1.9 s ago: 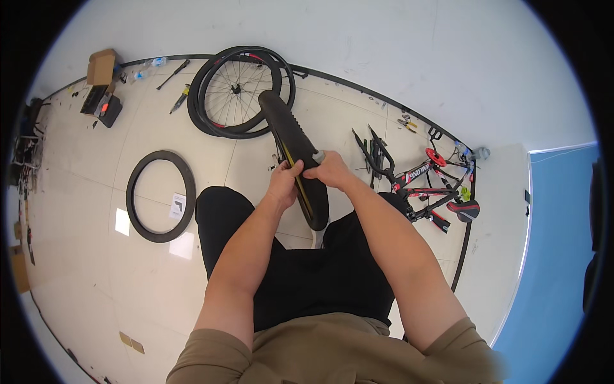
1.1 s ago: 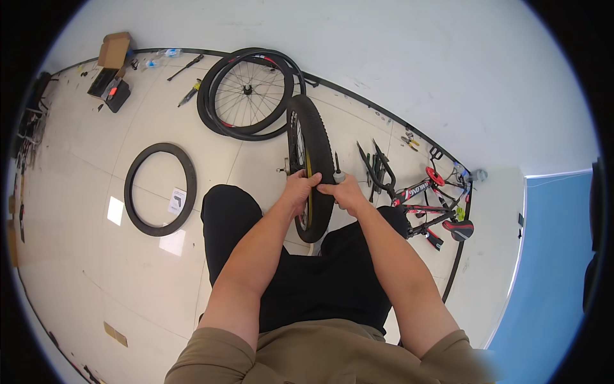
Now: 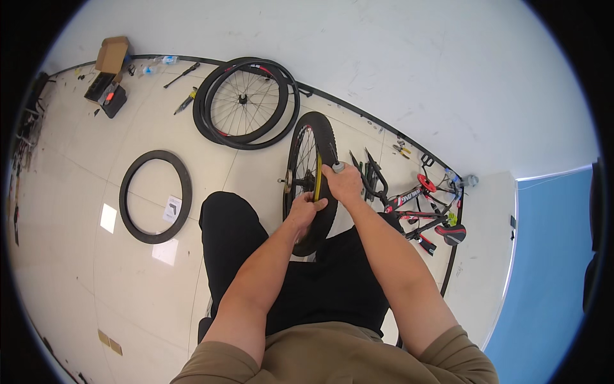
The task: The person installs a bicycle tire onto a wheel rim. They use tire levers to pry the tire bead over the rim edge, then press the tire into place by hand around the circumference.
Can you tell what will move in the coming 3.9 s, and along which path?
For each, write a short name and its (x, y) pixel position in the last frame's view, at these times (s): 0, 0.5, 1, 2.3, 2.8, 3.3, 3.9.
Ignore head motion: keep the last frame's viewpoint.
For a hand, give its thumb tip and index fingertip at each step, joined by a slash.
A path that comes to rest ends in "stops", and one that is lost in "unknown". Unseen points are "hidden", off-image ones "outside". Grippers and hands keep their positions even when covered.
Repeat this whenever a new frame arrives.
bicycle wheel with yellow-striped black tire: (309, 180) (310, 180) (290, 167) (292, 166) (286, 164) (311, 176) (308, 173)
gray-handled screwdriver: (338, 167) (336, 163) (320, 202) (319, 181) (322, 173) (340, 178) (322, 164)
left hand: (326, 200)/(324, 198) (323, 196)/(319, 194) (301, 168)/(301, 169) (307, 172)/(305, 167) (286, 169)/(273, 167) (310, 187)/(315, 165) (298, 173)/(296, 162)
right hand: (324, 167)/(334, 171) (321, 165)/(333, 167) (303, 207)/(323, 191) (309, 185)/(318, 176) (324, 177)/(323, 162) (338, 181)/(340, 162) (321, 176)/(322, 164)

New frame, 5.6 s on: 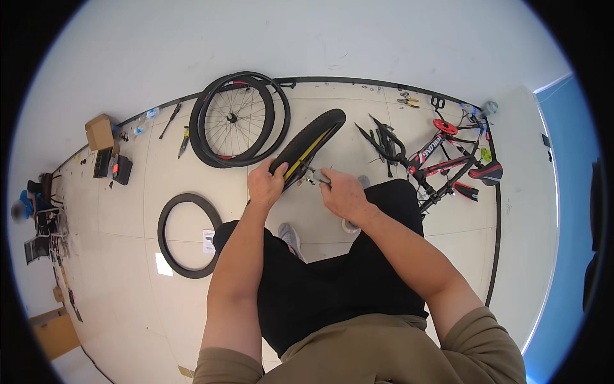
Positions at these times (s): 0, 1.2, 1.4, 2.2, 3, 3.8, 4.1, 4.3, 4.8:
gray-handled screwdriver: (319, 176) (318, 167) (315, 168) (309, 167) hidden (305, 173) (309, 169) (310, 169) (306, 172)
right hand: (323, 185)/(324, 176) (329, 176)/(326, 167) (325, 177)/(320, 162) (315, 178)/(313, 160) (306, 158)/(305, 153) (313, 182)/(310, 169) (317, 178)/(313, 166) (316, 178)/(312, 167) (310, 184)/(308, 168)

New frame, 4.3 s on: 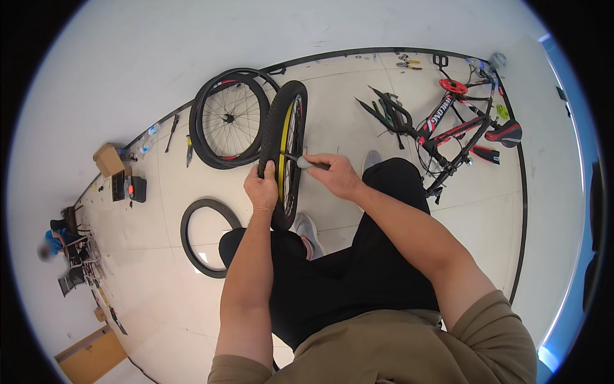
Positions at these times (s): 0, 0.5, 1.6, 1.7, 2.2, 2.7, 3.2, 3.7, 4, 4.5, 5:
bicycle wheel with yellow-striped black tire: (284, 154) (283, 154) (281, 157) (280, 158) (284, 158) (299, 158) (287, 155) (287, 160) (288, 165) (298, 170) (296, 173)
gray-handled screwdriver: (303, 162) (299, 167) (289, 156) (284, 154) (295, 156) (306, 158) (330, 167) (328, 175) (317, 183) (317, 179) (309, 182)
left hand: (270, 162)/(268, 166) (269, 161)/(266, 165) (267, 163)/(270, 168) (269, 164)/(271, 167) (287, 166)/(279, 164) (306, 168)/(296, 166) (285, 165)/(277, 163) (287, 176)/(282, 178) (287, 185)/(281, 185) (305, 197)/(298, 200) (308, 204)/(299, 205)
right hand: (311, 171)/(306, 160) (305, 178)/(301, 162) (299, 162)/(295, 154) (299, 158)/(297, 151) (296, 153)/(294, 147) (319, 169)/(319, 160) (337, 177)/(337, 173) (328, 186)/(328, 188) (315, 196)/(318, 197) (306, 186)/(310, 193) (300, 189)/(301, 194)

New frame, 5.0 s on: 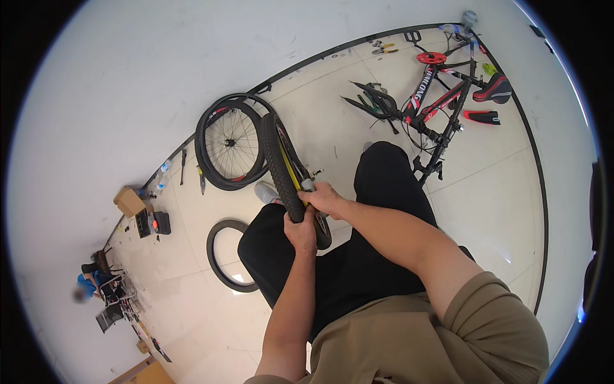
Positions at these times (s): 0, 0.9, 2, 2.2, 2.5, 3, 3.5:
left hand: (310, 205)/(302, 207) (313, 212)/(304, 204) (302, 218)/(298, 211) (302, 219)/(298, 210) (303, 219)/(298, 209) (299, 218)/(294, 209) (286, 210)/(288, 202)
right hand: (299, 193)/(303, 197) (309, 202)/(308, 202) (293, 208)/(296, 206) (292, 207)/(295, 206) (291, 207)/(295, 206) (286, 209)/(296, 205) (286, 207)/(294, 205)

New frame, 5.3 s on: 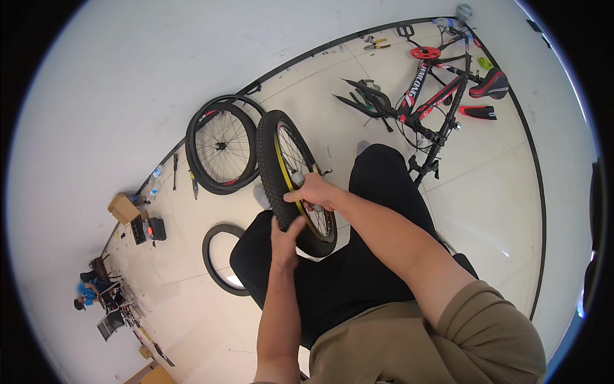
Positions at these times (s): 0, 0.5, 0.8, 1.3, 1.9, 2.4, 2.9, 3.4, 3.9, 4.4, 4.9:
bicycle wheel with yellow-striped black tire: (296, 182) (295, 189) (297, 188) (297, 181) (292, 174) (292, 177) (302, 180) (303, 181) (301, 183) (290, 157) (291, 163)
gray-handled screwdriver: (297, 179) (295, 189) (308, 158) (289, 166) (291, 182) (291, 188) (295, 163) (296, 160) (294, 166) (292, 174) (293, 192)
left hand: (303, 218)/(292, 208) (278, 184)/(268, 183) (285, 190)/(275, 186) (290, 200)/(275, 193) (284, 206)/(255, 199) (269, 180)/(262, 182) (287, 196)/(281, 195) (286, 199)/(283, 196) (286, 205)/(278, 203) (278, 215)/(263, 200) (264, 173)/(258, 178)
right hand: (286, 199)/(290, 197) (285, 211)/(295, 207) (291, 169)/(297, 174) (278, 176)/(279, 180) (279, 200)/(282, 198) (280, 206)/(289, 203) (279, 170)/(283, 173) (280, 177)/(285, 174) (278, 183)/(280, 181) (281, 193)/(288, 187) (283, 213)/(291, 205)

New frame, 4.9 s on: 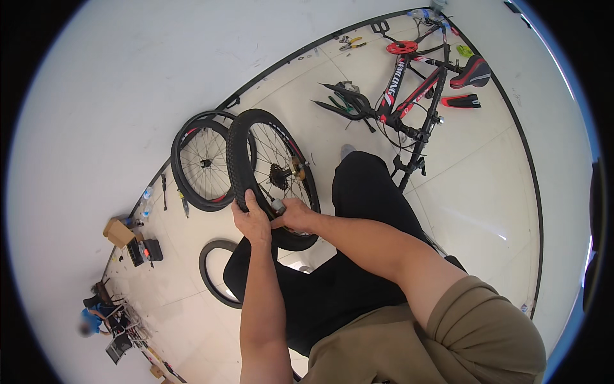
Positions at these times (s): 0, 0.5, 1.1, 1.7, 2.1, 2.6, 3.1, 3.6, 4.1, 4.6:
bicycle wheel with yellow-striped black tire: (273, 178) (274, 185) (288, 189) (289, 187) (287, 187) (279, 174) (279, 182) (284, 188) stops
gray-handled screwdriver: (278, 205) (287, 203) (286, 162) (284, 162) (282, 167) (275, 183) (278, 202) (280, 179) (275, 187) (276, 186)
left hand: (248, 190)/(243, 194) (254, 205)/(260, 207) (280, 215)/(279, 213) (282, 217)/(279, 213) (282, 219)/(278, 217) (285, 229)/(277, 221) (254, 196)/(251, 197) (265, 216)/(262, 214) stops
right hand: (271, 227)/(278, 218) (279, 223)/(283, 216) (269, 166)/(272, 173) (264, 174)/(271, 178) (263, 179)/(268, 182) (260, 199)/(267, 197) (266, 220)/(273, 216) (264, 191)/(269, 192) (263, 201)/(266, 202) (262, 201)/(271, 202)

